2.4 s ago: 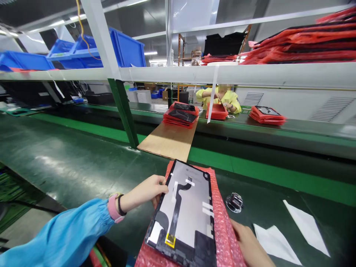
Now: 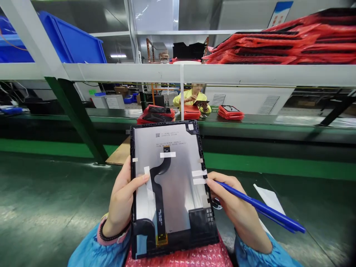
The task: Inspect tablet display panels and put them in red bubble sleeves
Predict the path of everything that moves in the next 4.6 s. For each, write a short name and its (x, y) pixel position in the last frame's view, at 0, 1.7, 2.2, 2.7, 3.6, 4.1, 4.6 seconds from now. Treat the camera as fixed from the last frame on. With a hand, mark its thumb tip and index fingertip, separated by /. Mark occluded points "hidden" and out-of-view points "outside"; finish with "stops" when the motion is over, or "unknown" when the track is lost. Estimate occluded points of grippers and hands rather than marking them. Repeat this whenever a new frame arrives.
tablet display panel with clear film: (171, 187) (200, 172) (166, 160) (166, 161) (157, 185) (160, 187) (153, 196)
blue pen: (259, 206) hidden (227, 218) (236, 226) (261, 236) (254, 218) (230, 235)
left hand: (150, 169)/(142, 147) (148, 161)/(146, 166) (114, 163)/(120, 162) (114, 159)/(118, 159) (112, 158)/(111, 164) (114, 162)/(113, 169) (101, 187)/(113, 195)

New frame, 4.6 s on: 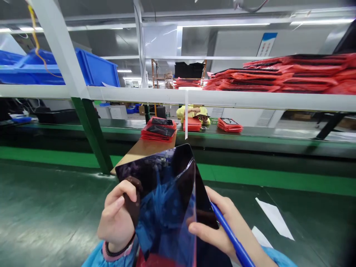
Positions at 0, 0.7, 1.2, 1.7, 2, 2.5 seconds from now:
tablet display panel with clear film: (167, 204) (173, 214) (179, 219) (179, 204) (182, 202) (183, 208)
blue pen: (233, 237) (254, 240) (259, 216) (234, 190) (224, 179) (231, 190)
left hand: (125, 195)/(133, 203) (142, 217)/(149, 227) (146, 224)/(123, 209) (175, 262)/(112, 204) outside/(133, 193) (171, 249)/(140, 189)
right hand: (187, 226)/(182, 194) (212, 234)/(225, 221) (223, 208)/(242, 210) unknown

